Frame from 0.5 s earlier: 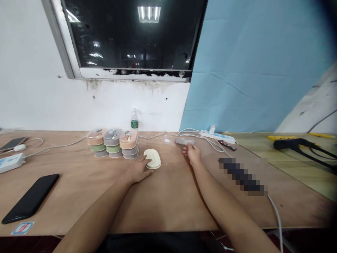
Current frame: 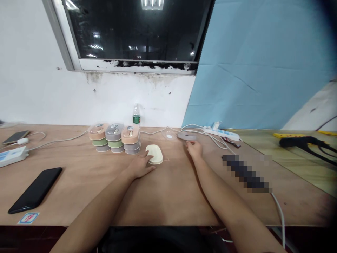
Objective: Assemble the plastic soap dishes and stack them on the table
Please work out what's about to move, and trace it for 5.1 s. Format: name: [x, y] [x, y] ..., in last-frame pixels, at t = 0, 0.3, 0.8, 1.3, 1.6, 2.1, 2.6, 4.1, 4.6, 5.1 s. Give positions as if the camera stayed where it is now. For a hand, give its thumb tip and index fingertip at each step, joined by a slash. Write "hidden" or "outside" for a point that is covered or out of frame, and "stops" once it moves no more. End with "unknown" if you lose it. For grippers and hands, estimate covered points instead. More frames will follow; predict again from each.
gray soap dish insert: [187, 138] [188, 139] [188, 139] [178, 137] [172, 136] stops
cream soap dish base: [154, 154] [154, 154] [154, 154] [154, 154] [154, 154] [154, 154] [155, 155] [185, 138] stops
clear lid with white label: [169, 135] [169, 135] [168, 134] [168, 136] [160, 137] stops
peach soap dish: [131, 136] [131, 136] [131, 136] [131, 136] [131, 136] [131, 136] [131, 136] [132, 137] [133, 137] [157, 150]
clear lid with printed sticker: [131, 131] [131, 131] [131, 131] [131, 131] [131, 131] [131, 131] [131, 131] [131, 131] [132, 132] [157, 145]
left hand: [154, 168]/[153, 156] [155, 168]/[153, 157] [154, 168]/[153, 157] [154, 168]/[153, 158] [154, 168]/[153, 157] [154, 168]/[153, 158] [152, 163]/[152, 160] [135, 144]/[129, 134] [136, 142]/[131, 134] [154, 158]/[153, 148]

